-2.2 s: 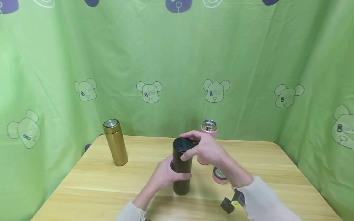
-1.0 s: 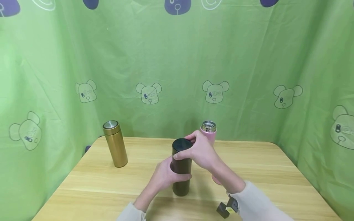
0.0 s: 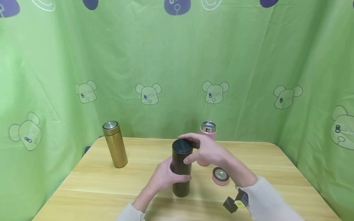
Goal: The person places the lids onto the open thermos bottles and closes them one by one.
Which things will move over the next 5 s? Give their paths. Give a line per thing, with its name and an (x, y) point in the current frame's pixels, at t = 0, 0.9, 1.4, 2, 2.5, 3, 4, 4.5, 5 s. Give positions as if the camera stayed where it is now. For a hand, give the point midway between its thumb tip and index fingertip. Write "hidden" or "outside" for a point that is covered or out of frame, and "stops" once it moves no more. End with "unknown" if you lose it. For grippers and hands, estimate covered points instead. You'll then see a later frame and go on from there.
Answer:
black thermos bottle: (181, 176) (181, 176) (181, 176) (182, 177) (182, 176) (182, 176) (173, 169) (143, 147) (140, 143)
black thermos lid: (182, 149) (182, 150) (182, 149) (182, 149) (182, 149) (182, 149) (172, 144) (142, 125) (136, 121)
left hand: (196, 168) (196, 168) (196, 168) (196, 169) (197, 167) (197, 167) (186, 161) (156, 142) (151, 137)
right hand: (190, 147) (190, 148) (190, 149) (190, 149) (190, 148) (191, 148) (195, 145) (200, 150) (200, 154)

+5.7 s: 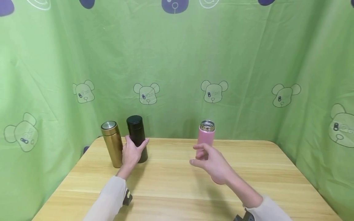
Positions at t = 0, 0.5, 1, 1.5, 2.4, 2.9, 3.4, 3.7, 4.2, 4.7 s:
pink thermos bottle: (205, 141) (205, 141) (205, 141) (205, 141) (205, 141) (205, 141) (205, 141) (205, 141) (205, 141) (213, 143)
pink thermos lid: (218, 181) (218, 181) (218, 181) (218, 181) (218, 181) (220, 174) (221, 174) (220, 171) (224, 169) (226, 169)
left hand: (149, 138) (148, 149) (154, 161) (168, 161) (192, 165) (194, 168) (194, 165) (196, 154) (206, 135) (214, 133)
right hand: (201, 154) (205, 153) (211, 157) (218, 163) (220, 169) (223, 171) (222, 171) (222, 169) (225, 167) (226, 168)

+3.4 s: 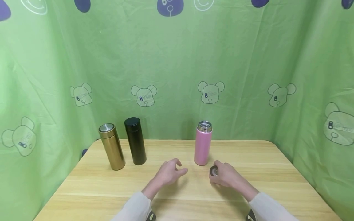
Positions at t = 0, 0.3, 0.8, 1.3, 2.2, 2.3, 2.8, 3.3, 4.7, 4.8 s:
pink thermos bottle: (203, 144) (203, 144) (203, 144) (203, 144) (202, 144) (200, 145) (193, 156) (190, 167) stops
pink thermos lid: (216, 174) (216, 172) (219, 169) (220, 169) (221, 170) (220, 170) (217, 170) (216, 169) (215, 168) (215, 166)
left hand: (193, 166) (194, 155) (204, 135) (212, 134) (214, 139) (212, 140) (206, 151) (203, 163) (201, 166) unknown

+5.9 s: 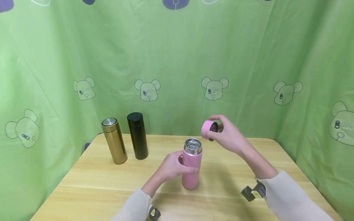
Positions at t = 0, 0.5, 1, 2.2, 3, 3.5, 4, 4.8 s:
pink thermos lid: (210, 130) (207, 128) (203, 132) (193, 144) stops
right hand: (216, 127) (214, 125) (208, 130) (199, 142) (199, 144) (199, 144) (202, 138) (202, 142)

